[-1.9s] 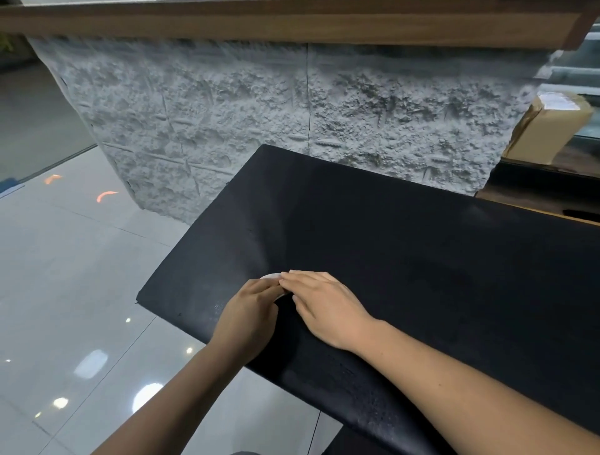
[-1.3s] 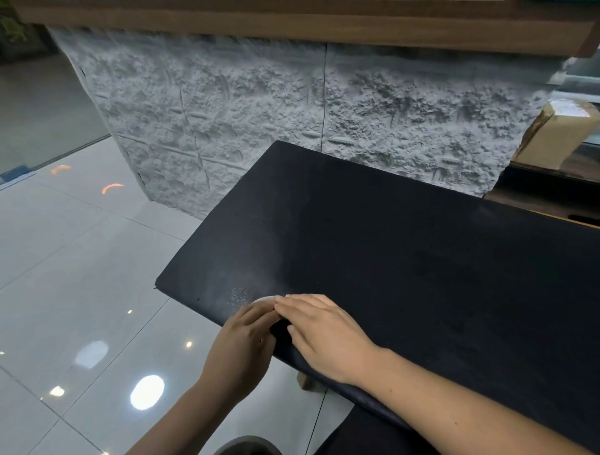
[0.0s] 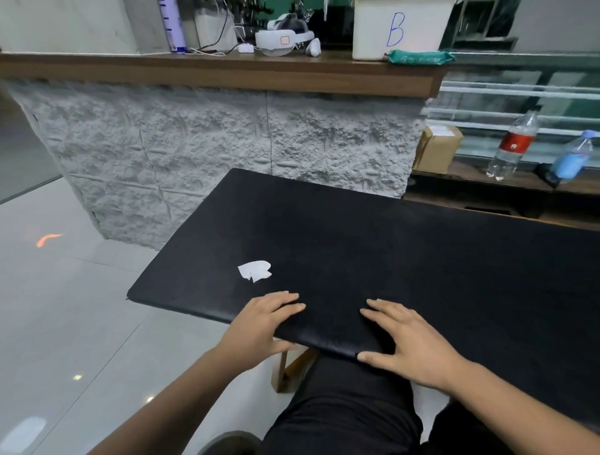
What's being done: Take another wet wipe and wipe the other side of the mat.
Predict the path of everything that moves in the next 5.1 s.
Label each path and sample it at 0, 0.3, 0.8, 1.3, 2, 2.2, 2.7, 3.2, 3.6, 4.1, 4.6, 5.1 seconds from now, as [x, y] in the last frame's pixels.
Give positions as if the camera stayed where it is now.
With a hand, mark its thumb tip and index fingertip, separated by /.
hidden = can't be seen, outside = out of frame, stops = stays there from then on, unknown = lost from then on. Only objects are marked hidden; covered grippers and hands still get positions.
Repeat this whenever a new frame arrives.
white wet wipe: [255, 270] [255, 270] [255, 270] [255, 270] [255, 270] [255, 270] [255, 270] [255, 270] [255, 270] [354, 292] [364, 314] [366, 339]
black leather mat: [417, 286] [413, 280] [409, 272] [408, 271] [413, 272] [417, 272] [423, 276] [440, 279] [442, 281] [434, 288] stops
left hand: [300, 347]/[304, 305] [294, 331]/[303, 299] [283, 316]/[313, 287] [292, 321]/[326, 293] [322, 330]/[361, 300] [341, 336]/[380, 305] [368, 343]/[403, 314] [378, 348]/[415, 319] [388, 356]/[420, 322] [349, 317]/[356, 300] [344, 324]/[359, 316] [351, 352]/[364, 339]
right hand: [362, 354]/[362, 307] [392, 364]/[380, 307] [434, 342]/[391, 296] [444, 353]/[407, 304] [501, 367]/[448, 309] [531, 381]/[466, 319] [555, 396]/[487, 333] [568, 400]/[500, 339] [555, 408]/[505, 346] [430, 316]/[426, 295] [403, 295]/[402, 279] [404, 297]/[402, 281]

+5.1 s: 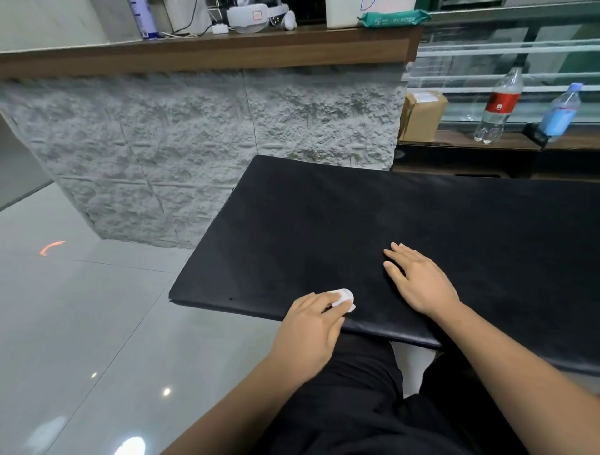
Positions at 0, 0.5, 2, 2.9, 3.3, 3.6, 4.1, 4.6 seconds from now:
white wet wipe: [344, 298] [295, 304] [194, 284] [316, 313] [329, 308] [286, 282] [251, 271] [299, 274]
left hand: [338, 318]/[350, 305] [288, 320]/[302, 305] [184, 292]/[192, 288] [307, 319]/[317, 310] [319, 310]/[327, 304] [277, 287]/[283, 282] [245, 274]/[246, 268] [289, 276]/[297, 273]

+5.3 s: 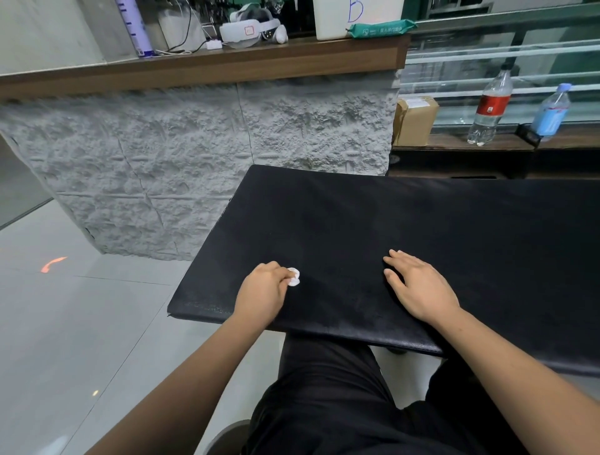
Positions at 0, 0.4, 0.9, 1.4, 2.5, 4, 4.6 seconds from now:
white wet wipe: [294, 276] [260, 262] [289, 263] [315, 267] [283, 248] [287, 234] [295, 233]
left hand: [288, 278]/[293, 276] [254, 264]/[260, 262] [279, 265]/[287, 264] [309, 269]/[315, 270] [269, 250]/[279, 251] [276, 236]/[285, 237] [291, 235]/[296, 238]
right hand: [391, 270]/[388, 257] [391, 270]/[389, 257] [391, 270]/[389, 257] [391, 270]/[388, 257] [391, 270]/[388, 257] [363, 234]/[365, 223] [365, 234]/[366, 224]

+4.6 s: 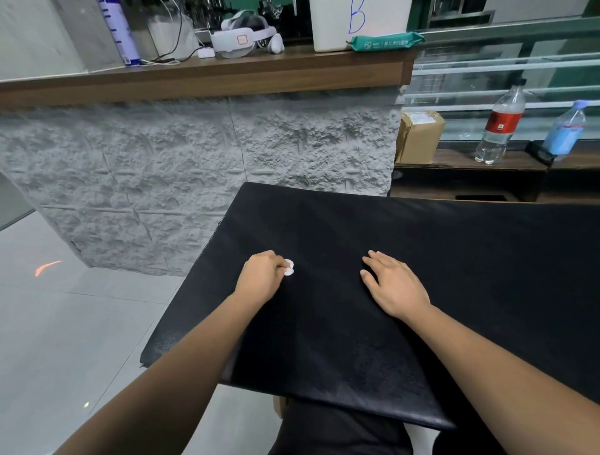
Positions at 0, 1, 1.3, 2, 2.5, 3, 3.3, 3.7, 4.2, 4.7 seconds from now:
white wet wipe: [289, 266] [291, 250] [299, 252] [258, 242] [286, 240] [300, 241] [299, 240] [299, 241] [277, 232] [280, 227]
left hand: [284, 269]/[289, 273] [279, 255]/[285, 260] [286, 254]/[297, 257] [250, 243]/[255, 248] [274, 243]/[281, 245] [290, 241]/[300, 243] [293, 240]/[299, 243] [291, 242]/[299, 245] [272, 233]/[276, 236] [268, 229]/[277, 226]
right hand: [366, 270]/[367, 256] [366, 269]/[367, 257] [366, 270]/[367, 256] [365, 269]/[366, 257] [366, 269]/[366, 256] [358, 251]/[364, 255] [343, 234]/[347, 228] [336, 227]/[339, 217] stops

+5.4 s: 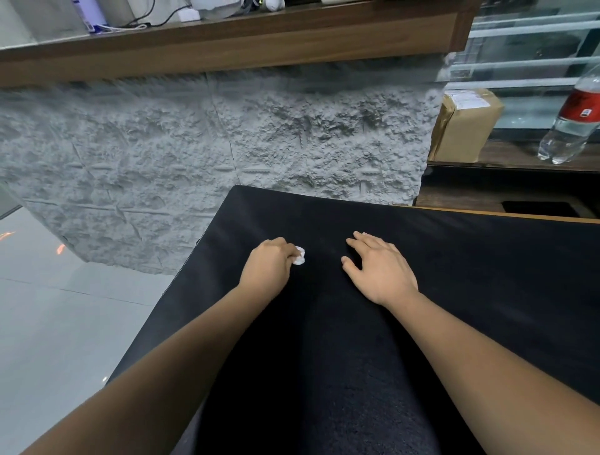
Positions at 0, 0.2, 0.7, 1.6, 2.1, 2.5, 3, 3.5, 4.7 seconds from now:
white wet wipe: [299, 255] [280, 246] [268, 237] [291, 236] [262, 225] [297, 224] [321, 226] [283, 217] [321, 213]
left hand: [294, 255]/[299, 259] [273, 249]/[280, 251] [256, 238]/[264, 238] [285, 237]/[291, 239] [252, 228]/[258, 226] [284, 228]/[293, 223] [312, 225]/[318, 225] [276, 219]/[282, 220] [313, 211]/[319, 211]

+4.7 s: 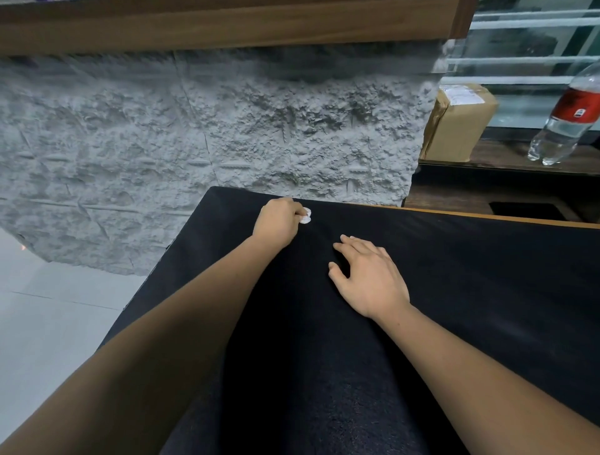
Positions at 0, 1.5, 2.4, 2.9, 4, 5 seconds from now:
white wet wipe: [306, 215] [301, 200] [237, 199] [214, 206] [256, 208] [217, 217]
left hand: [297, 213]/[303, 212] [285, 202]/[294, 199] [224, 200]/[232, 201] [214, 207]/[212, 211] [245, 209]/[254, 209] [205, 221]/[215, 219]

